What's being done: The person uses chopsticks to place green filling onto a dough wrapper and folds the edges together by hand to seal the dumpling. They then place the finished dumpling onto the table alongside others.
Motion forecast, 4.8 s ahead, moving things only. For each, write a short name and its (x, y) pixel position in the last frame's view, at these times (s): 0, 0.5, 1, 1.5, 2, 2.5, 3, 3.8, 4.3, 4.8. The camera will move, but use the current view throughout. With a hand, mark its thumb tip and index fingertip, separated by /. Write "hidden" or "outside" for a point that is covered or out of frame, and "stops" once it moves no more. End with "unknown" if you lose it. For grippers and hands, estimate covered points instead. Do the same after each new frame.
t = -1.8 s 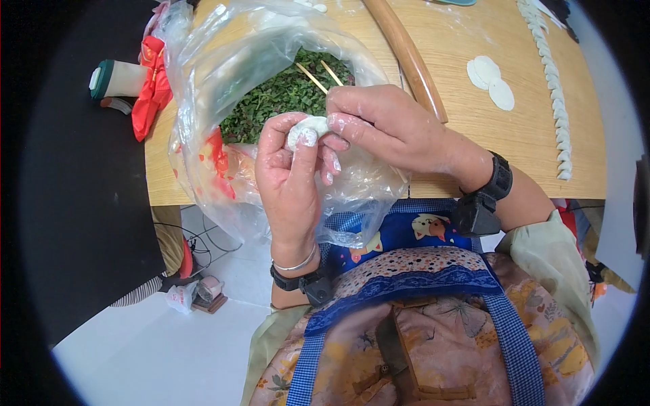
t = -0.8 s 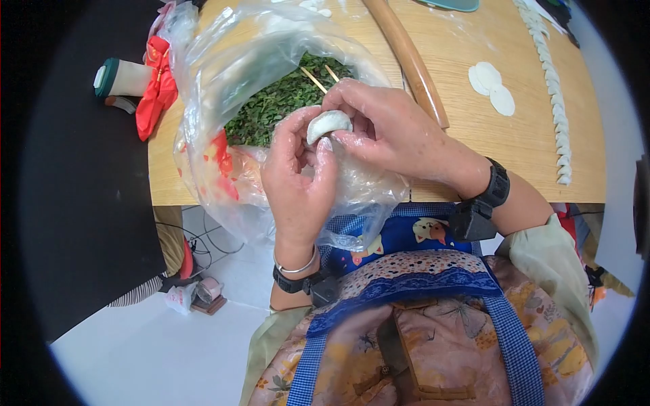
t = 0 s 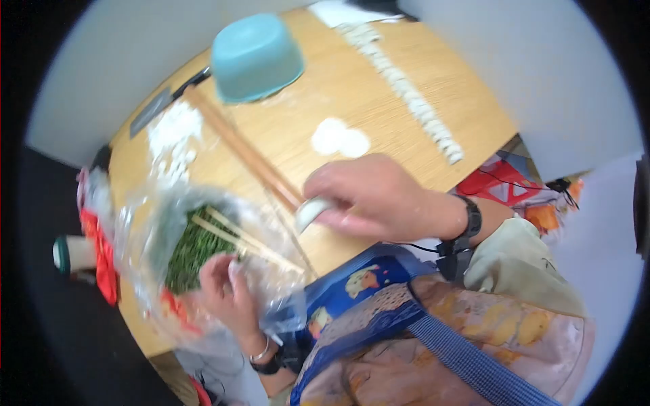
white crescent dumpling: (312, 212) (396, 41) (382, 39) (381, 40) (381, 39) (378, 42) (378, 42) (378, 42) hidden hidden
round dough wrapper: (353, 143) (353, 143) (353, 143) (353, 143) (353, 143) (353, 143) (353, 143) (353, 145) (236, 236) (180, 290)
left hand: (232, 267)/(223, 257) (228, 265)/(221, 257) (230, 258)/(224, 250) (232, 258)/(225, 249) (234, 259)/(225, 250) (233, 258)/(225, 248) (233, 258)/(226, 247) (236, 259)/(228, 250) (197, 274)/(190, 264) (168, 301)/(168, 290)
right hand: (324, 207)/(313, 189) (395, 42)/(396, 39) (382, 40)/(384, 35) (384, 41)/(386, 36) (384, 41)/(386, 36) (393, 42)/(393, 35) (394, 126)/(392, 117) (354, 140)/(359, 134) (234, 233)/(217, 214) (249, 292)/(235, 282)

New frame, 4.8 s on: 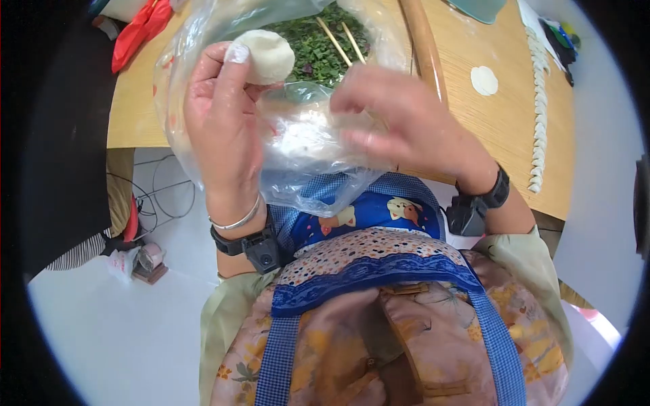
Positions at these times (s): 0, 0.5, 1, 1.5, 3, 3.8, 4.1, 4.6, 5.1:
round dough wrapper: (264, 57) (227, 83) (191, 97) (191, 96) (301, 96) (218, 63) (204, 49) (216, 59) (236, 64)
pair of wooden chopsticks: (350, 57) (350, 57) (350, 57) (350, 57) (406, 78) (428, 45) (392, 31) (419, 51) (450, 49)
clear plastic bag of chopped greens: (289, 81) (289, 88) (276, 76) (274, 57) (287, 85) (291, 65) stops
left hand: (240, 53)/(248, 44) (188, 78)/(202, 65) (141, 113)/(150, 85) (138, 112)/(142, 82) (298, 98)/(295, 93) (210, 77)/(213, 48) (199, 69)/(192, 36) (210, 75)/(211, 42) (230, 80)/(232, 48)
right hand: (353, 126)/(351, 101) (341, 190)/(341, 183) (332, 173)/(330, 156) (361, 184)/(350, 172) (394, 88)/(392, 84) (439, 42)/(417, 36) (404, 28)/(380, 24) (417, 61)/(405, 52) (454, 40)/(435, 40)

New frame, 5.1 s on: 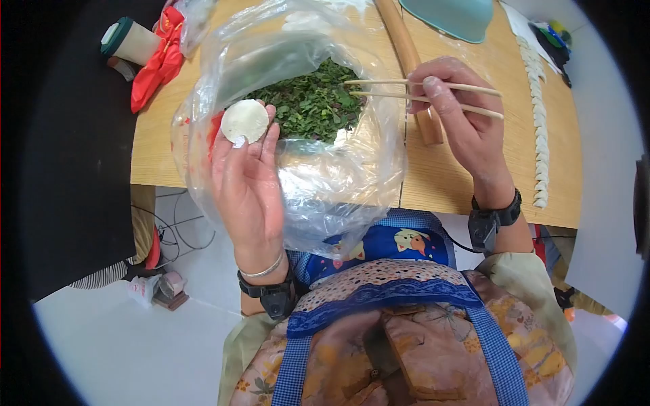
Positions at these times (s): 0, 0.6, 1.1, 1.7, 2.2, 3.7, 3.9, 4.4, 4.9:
round dough wrapper: (245, 122) (267, 119) (275, 116) (307, 119) (273, 102) (305, 107) (293, 106) (288, 104) (307, 107)
pair of wooden chopsticks: (425, 93) (415, 106) (429, 97) (410, 126) (434, 96) (418, 110) (426, 100) (371, 136) (371, 136)
left hand: (240, 138)/(240, 106) (264, 133)/(262, 102) (270, 133)/(272, 102) (299, 126)/(308, 105) (266, 106)/(273, 88) (281, 108)/(303, 91) (264, 110)/(290, 90) (249, 108)/(284, 84) (281, 111)/(302, 86)
right hand: (429, 82)/(414, 84) (424, 98)/(410, 98) (446, 87)/(427, 87) (435, 120)/(411, 118) (456, 91)/(434, 84) (439, 113)/(418, 102) (443, 110)/(427, 95) (366, 117)/(351, 102) (340, 119)/(332, 107)

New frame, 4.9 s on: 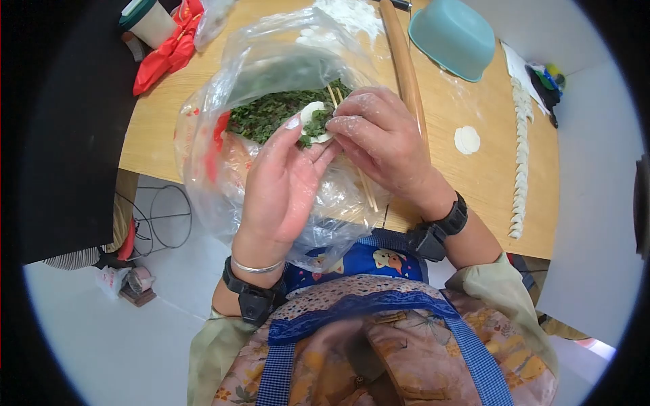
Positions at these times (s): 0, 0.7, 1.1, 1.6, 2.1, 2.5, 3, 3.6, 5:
round dough wrapper: (317, 122) (324, 122) (324, 122) (333, 125) (335, 124) (343, 116) (338, 128) (336, 122) (339, 131)
left hand: (293, 122)/(315, 101) (319, 123)/(332, 104) (322, 120)/(333, 109) (336, 124)/(344, 112) (332, 117)/(341, 106) (295, 91)/(327, 81) (343, 133)/(346, 115) (329, 125)/(335, 111) (338, 137)/(344, 119)
right hand: (344, 138)/(341, 126) (344, 140)/(346, 127) (341, 138)/(346, 124) (354, 126)/(356, 111) (357, 127)/(359, 114) (363, 119)/(364, 109) (358, 126)/(359, 116) (362, 134)/(365, 118) (361, 133)/(359, 123)

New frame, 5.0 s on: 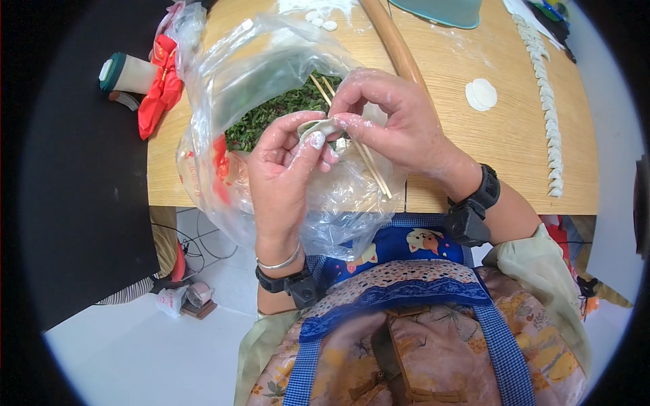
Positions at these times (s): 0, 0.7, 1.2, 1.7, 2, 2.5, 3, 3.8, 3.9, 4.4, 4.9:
round dough wrapper: (318, 129) (325, 133) (323, 135) (321, 135) (322, 132) (321, 118) (300, 123) (304, 138) (304, 139) stops
left hand: (319, 135)/(321, 114) (328, 141)/(321, 119) (328, 142)/(322, 122) (327, 144)/(320, 119) (325, 142)/(308, 111) (328, 138)/(313, 112) (311, 134)/(307, 103) (307, 139)/(311, 120) (307, 141)/(311, 121) (313, 143)/(315, 122) (312, 142)/(310, 125)
right hand: (340, 125)/(335, 115) (337, 130)/(335, 122) (337, 133)/(332, 121) (337, 134)/(332, 122) (338, 129)/(335, 118) (339, 121)/(333, 112) (340, 133)/(326, 120) (344, 134)/(328, 119) (342, 136)/(326, 121) (335, 134)/(332, 127) (334, 139)/(328, 127)

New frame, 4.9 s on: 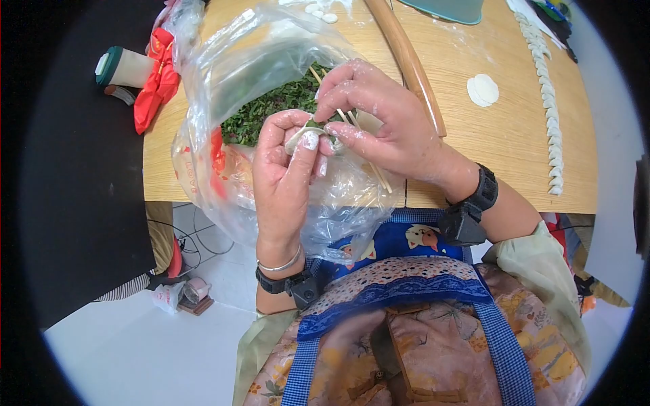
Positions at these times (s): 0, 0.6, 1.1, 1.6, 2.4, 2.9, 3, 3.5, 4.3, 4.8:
round dough wrapper: (306, 135) (304, 135) (303, 134) (299, 136) (299, 137) (297, 138) (297, 138) (295, 140) (300, 146) (354, 120)
left hand: (312, 134)/(310, 117) (312, 134)/(311, 120) (308, 134)/(307, 120) (309, 137)/(304, 116) (310, 137)/(305, 115) (305, 134)/(302, 114) (303, 133)/(301, 116) (298, 134)/(295, 126) (307, 137)/(307, 129) (367, 125)/(364, 100)
right hand: (335, 130)/(328, 118) (336, 130)/(334, 120) (339, 128)/(339, 115) (335, 130)/(328, 109) (337, 135)/(324, 119) (335, 140)/(323, 125) (335, 140)/(324, 125) (322, 159)/(325, 128) (332, 153)/(334, 135) (389, 129)/(398, 116)

